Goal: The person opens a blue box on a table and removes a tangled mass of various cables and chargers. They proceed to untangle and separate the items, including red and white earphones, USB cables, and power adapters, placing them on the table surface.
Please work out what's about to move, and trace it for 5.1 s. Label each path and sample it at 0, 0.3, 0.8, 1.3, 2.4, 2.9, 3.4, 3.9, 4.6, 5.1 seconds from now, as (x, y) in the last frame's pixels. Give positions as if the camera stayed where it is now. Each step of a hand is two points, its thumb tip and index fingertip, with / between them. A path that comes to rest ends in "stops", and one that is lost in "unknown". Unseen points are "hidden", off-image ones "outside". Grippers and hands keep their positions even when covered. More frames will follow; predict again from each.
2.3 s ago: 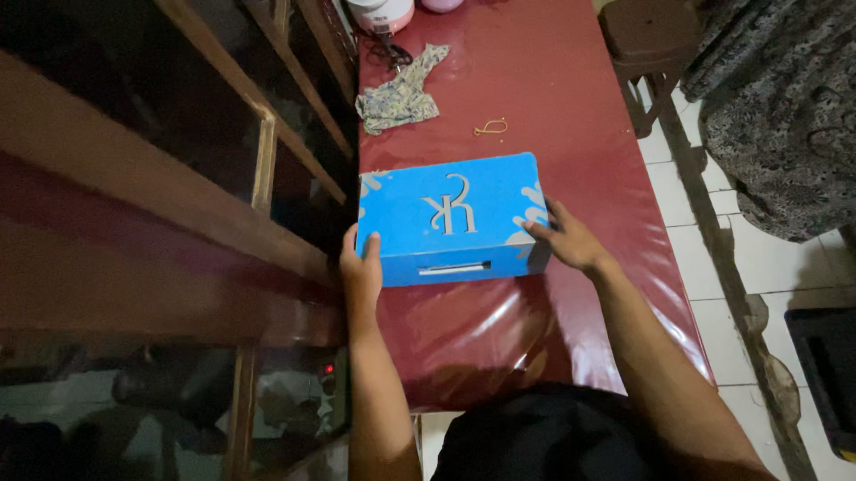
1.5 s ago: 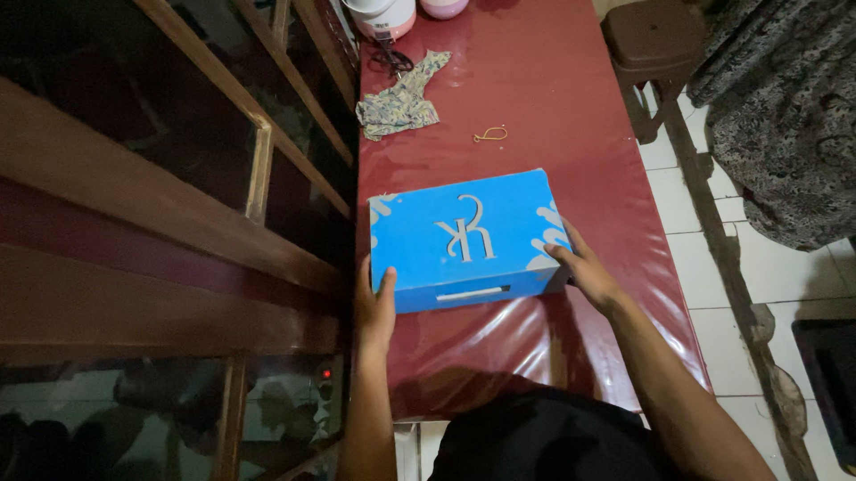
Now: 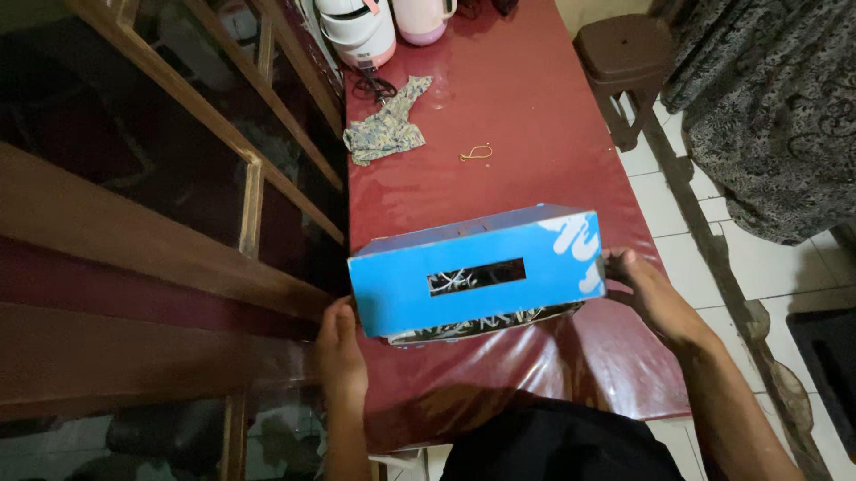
blue cardboard shoebox: (476, 278) (470, 264) (462, 245) (454, 237) (455, 234) (453, 234) (439, 231) stops
red earphones: hidden (512, 258) (512, 258) (512, 258) (512, 258) (512, 258) (512, 258) (512, 258) (515, 259) (519, 281)
left hand: (343, 308)/(351, 300) (323, 304)/(339, 281) (333, 249)/(346, 231) (346, 215)/(347, 199) (371, 267)/(369, 260) (372, 301)/(377, 285) (363, 289)/(353, 278) (419, 283)/(410, 264) (457, 295)/(451, 279) (502, 288)/(498, 254)
right hand: (630, 248)/(589, 260) (631, 237)/(595, 226) (597, 198)/(577, 180) (563, 167)/(552, 150) (559, 229)/(541, 226) (566, 255)/(546, 247) (535, 252)/(532, 238) (507, 274)/(501, 256) (508, 262)/(515, 256) (524, 258)/(519, 262)

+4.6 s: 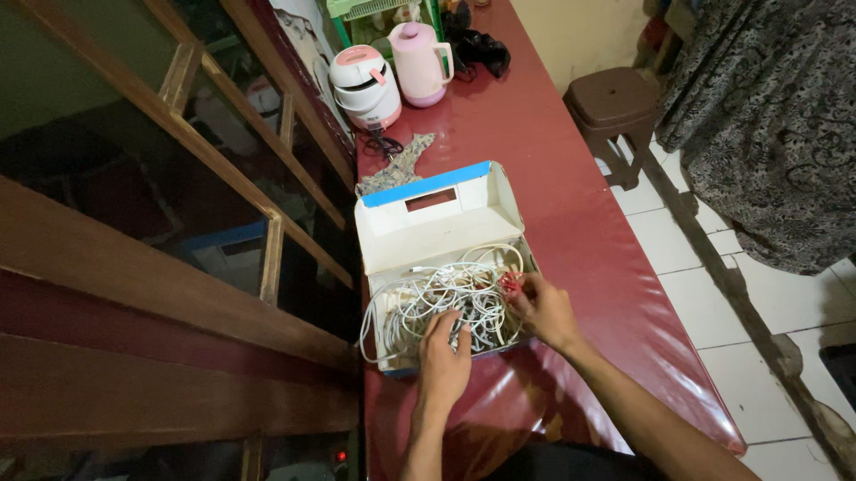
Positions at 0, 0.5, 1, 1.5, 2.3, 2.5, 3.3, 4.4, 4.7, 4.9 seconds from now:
red earphones: (511, 285) (511, 300) (513, 309) (498, 297) (507, 281) (524, 304) (499, 297) (518, 278) (552, 281) (534, 279)
left hand: (465, 326)/(459, 312) (507, 317)/(501, 284) (495, 311)/(503, 325) (462, 297)/(479, 292) (466, 309)/(453, 280) (504, 328)/(501, 300) (464, 305)/(445, 297) (444, 292)/(431, 280) (493, 308)/(496, 300) (513, 316)/(512, 296)
right hand: (514, 293)/(520, 287) (528, 288)/(523, 292) (531, 293)/(524, 289) (541, 281)/(528, 279) (562, 275)/(556, 287) (565, 278)/(551, 283) (571, 276)/(550, 286) (561, 280)/(555, 281) (548, 299)/(559, 289) (542, 300)/(551, 291)

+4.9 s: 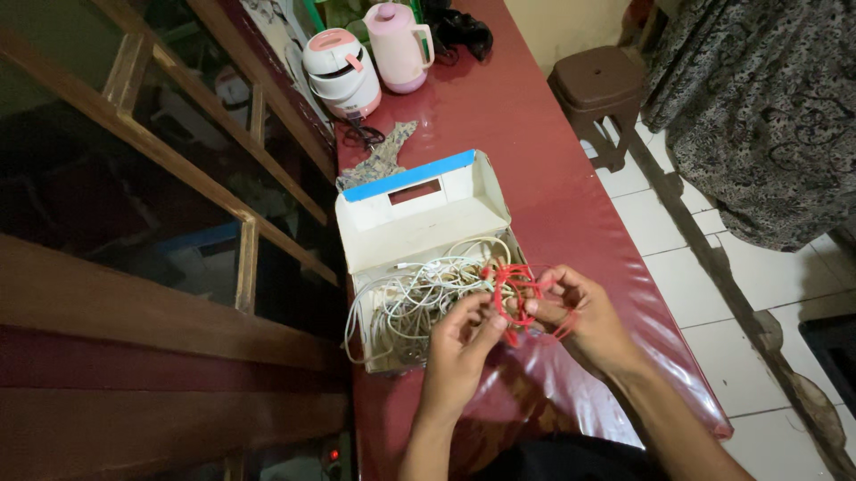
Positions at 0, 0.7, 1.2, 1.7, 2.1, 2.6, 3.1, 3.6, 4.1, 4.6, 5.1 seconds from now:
red earphones: (522, 298) (506, 301) (508, 310) (485, 321) (455, 304) (440, 324) (475, 325) (482, 326) (483, 328) (504, 335) (500, 312)
left hand: (502, 319)/(500, 298) (489, 311)/(491, 306) (476, 317)/(483, 309) (435, 313)/(444, 303) (388, 309)/(407, 281) (406, 315)/(408, 300) (453, 317)/(449, 299) (475, 330)/(467, 301) (449, 320)/(461, 300) (484, 325)/(490, 303) (462, 321)/(464, 304)
right hand: (531, 301)/(540, 291) (535, 303)/(516, 307) (543, 298)/(538, 306) (581, 278)/(575, 285) (619, 270)/(613, 262) (569, 310)/(562, 311) (506, 342)/(507, 317) (525, 327)/(516, 324) (539, 311)/(537, 311) (529, 328)/(520, 304) (576, 278)/(569, 278)

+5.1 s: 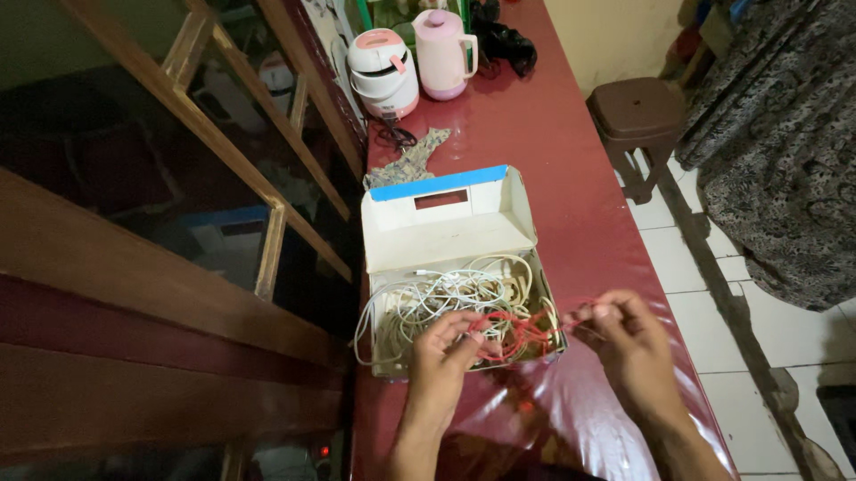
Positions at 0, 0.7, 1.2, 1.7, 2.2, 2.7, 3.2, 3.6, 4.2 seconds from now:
red earphones: (519, 333) (514, 340) (513, 321) (524, 353) (563, 325) (574, 322) (537, 345) (545, 339) (586, 318)
left hand: (479, 336)/(483, 320) (480, 338)/(482, 301) (485, 337)/(491, 291) (492, 339)/(509, 298) (535, 396)/(540, 347) (490, 350)/(499, 331) (512, 362)/(519, 325) (513, 357)/(518, 324) (475, 388)/(486, 380)
right hand: (602, 309)/(594, 308) (572, 322)/(550, 313) (535, 350)/(531, 347) (529, 366)/(528, 357) (574, 326)/(565, 324) (619, 306)/(613, 307) (555, 358)/(550, 345) (560, 350)/(558, 335) (593, 328)/(599, 313)

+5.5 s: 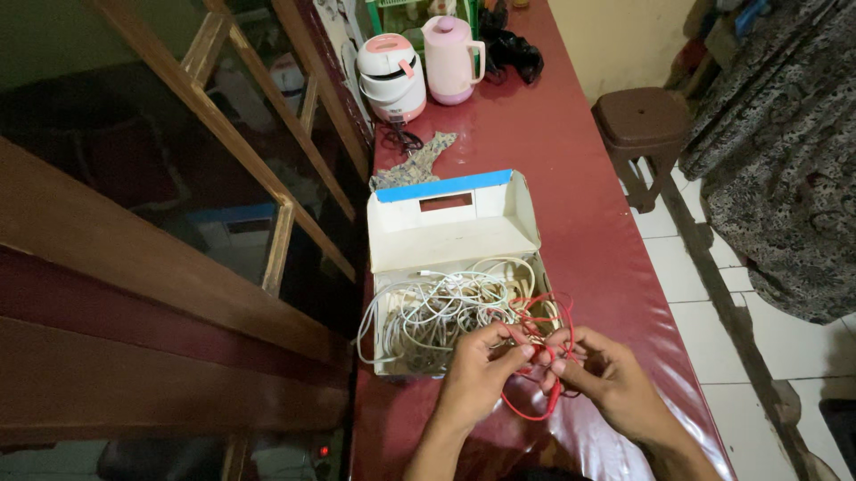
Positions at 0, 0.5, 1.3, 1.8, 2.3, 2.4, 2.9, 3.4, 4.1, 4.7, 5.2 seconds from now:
red earphones: (542, 353) (541, 351) (610, 317) (590, 335) (648, 323) (674, 318) (774, 331) (705, 423) (599, 333) (596, 316) (596, 316)
white earphone cable: (472, 298) (472, 298) (472, 298) (472, 298) (472, 298) (472, 298) (472, 298) (472, 298) (472, 298) (472, 298) (491, 310)
left hand: (529, 350)/(529, 348) (530, 354)/(513, 340) (383, 312)/(378, 311) (509, 386)/(510, 384) (563, 364)/(565, 349) (548, 353)/(556, 345) (480, 334)/(481, 332) (602, 360)/(606, 358) (509, 368)/(513, 365) (478, 333)/(490, 313) (482, 327)/(483, 319)
right hand: (557, 362)/(545, 349) (559, 366)/(548, 353) (610, 332)/(609, 321) (594, 348)/(588, 332) (614, 357)/(606, 351) (635, 345)/(619, 343) (779, 313)/(773, 312) (583, 392)/(576, 394) (596, 319)/(599, 324) (564, 312)/(574, 292) (527, 346)/(529, 328)

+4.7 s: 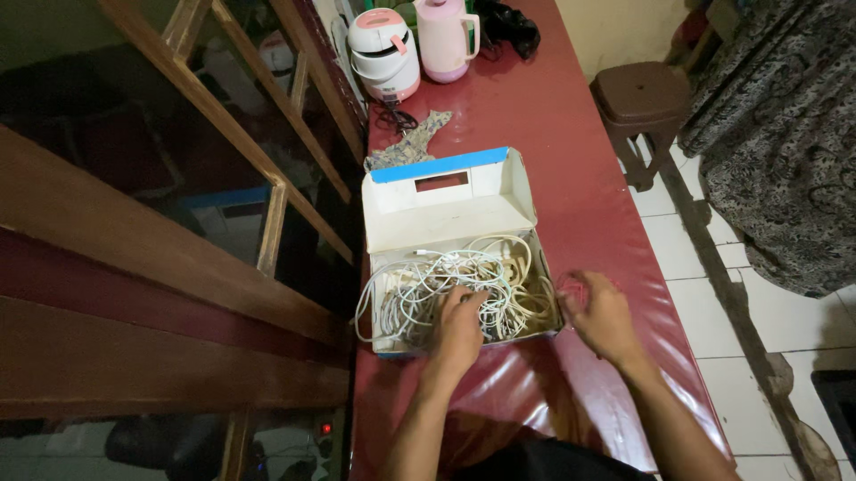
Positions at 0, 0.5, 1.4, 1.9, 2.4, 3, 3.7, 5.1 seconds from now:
white earphone cable: (481, 285) (487, 287) (509, 298) (521, 299) (544, 312) (545, 310) (519, 297) (541, 326)
left hand: (476, 313)/(488, 292) (481, 307)/(482, 299) (465, 275)/(474, 269) (450, 275)/(469, 261) (539, 348)/(528, 286) (551, 344)/(554, 320) (489, 290)/(487, 293) (528, 316)/(526, 300)
right hand: (563, 290)/(573, 270) (526, 324)/(527, 307) (568, 300)/(556, 295) (618, 286)/(610, 272) (583, 306)/(580, 298) (577, 309)/(570, 310) (583, 309)/(569, 313) (547, 341)/(544, 308)

